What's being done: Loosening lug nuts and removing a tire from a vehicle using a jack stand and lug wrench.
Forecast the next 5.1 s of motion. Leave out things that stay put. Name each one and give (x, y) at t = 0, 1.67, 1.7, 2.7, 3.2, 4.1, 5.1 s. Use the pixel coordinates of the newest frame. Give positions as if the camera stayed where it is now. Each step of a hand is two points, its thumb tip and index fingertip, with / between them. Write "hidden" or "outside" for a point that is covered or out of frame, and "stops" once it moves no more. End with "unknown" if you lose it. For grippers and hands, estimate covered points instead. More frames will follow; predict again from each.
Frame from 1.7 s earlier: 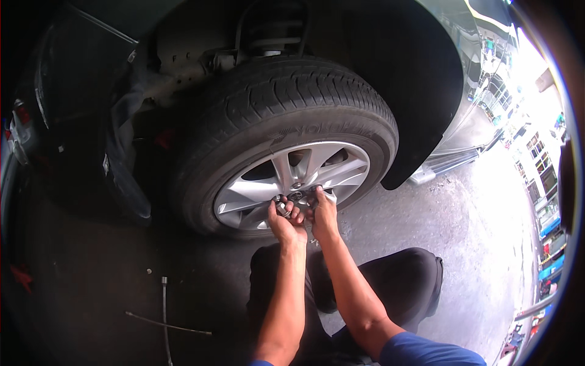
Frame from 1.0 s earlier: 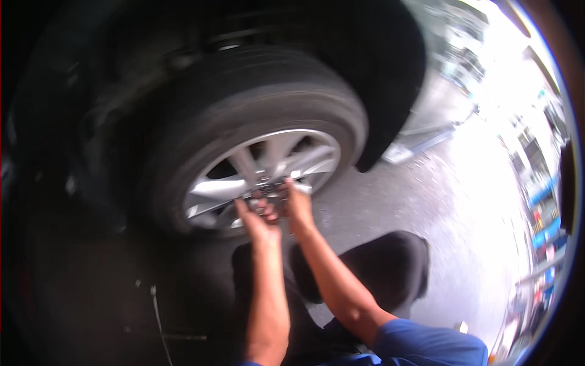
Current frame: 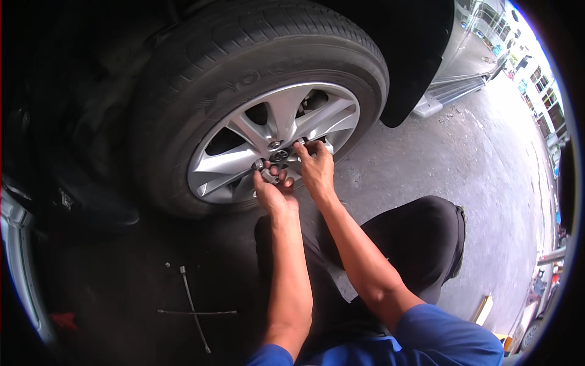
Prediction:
handful of chrome lug nuts: (269, 174) (262, 175) (257, 177) (277, 181) (268, 198) (285, 156) (418, 133)
chrome lug nut: (300, 143) (296, 145) (290, 146) (300, 143) (295, 148) (333, 166) hidden
left hand: (251, 168)/(263, 166) (246, 171)/(263, 165) (244, 172)/(259, 167) (271, 184)/(283, 187) (249, 183)/(270, 182) (267, 146)/(280, 143) (221, 116)/(198, 92)
right hand: (300, 139)/(300, 148) (298, 143)/(300, 149) (294, 145)/(292, 153) (298, 143)/(307, 144) (303, 142)/(298, 151) (338, 157)/(329, 157) (428, 125)/(423, 126)

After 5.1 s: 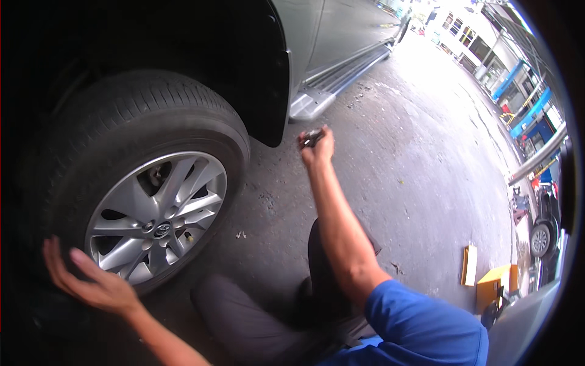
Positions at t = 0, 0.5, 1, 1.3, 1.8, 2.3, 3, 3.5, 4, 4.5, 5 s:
handful of chrome lug nuts: (312, 139) (327, 101) (338, 74) (318, 83) stops
left hand: (74, 249)/(56, 235) (48, 234)/(33, 212) (49, 230)/(34, 217) (37, 187)/(34, 197) (42, 188)/(38, 195) (41, 191)/(38, 198) (40, 192)/(37, 200) (36, 197)/(35, 205) (40, 194)/(39, 201) (41, 185)/(38, 194) (42, 189)/(38, 198)
right hand: (321, 125)/(317, 128) (302, 87)/(319, 79) (331, 79)/(333, 78) (261, 159)/(256, 166) (164, 221)/(154, 231) (159, 221)/(149, 231) (156, 222)/(148, 233) (153, 227)/(143, 237) (158, 222)/(150, 234) (165, 210)/(158, 219) (163, 213)/(156, 224)

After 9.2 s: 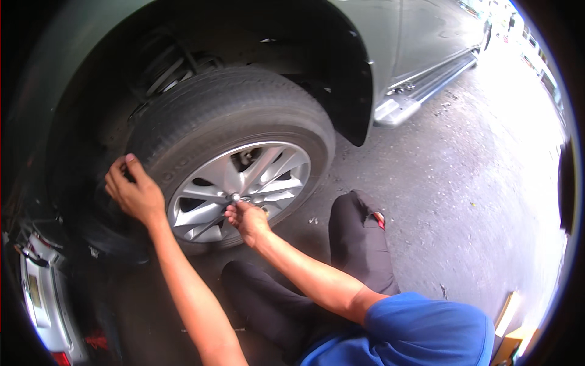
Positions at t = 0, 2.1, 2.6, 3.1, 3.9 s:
left hand: (130, 156)/(126, 161) (162, 267)/(158, 258) (125, 212)/(119, 202) (118, 201)/(118, 201) (175, 222)/(191, 204)
right hand: (237, 200)/(231, 202) (323, 183)/(343, 102) (285, 123)/(290, 85) (332, 112)/(331, 72) (282, 141)/(252, 158)

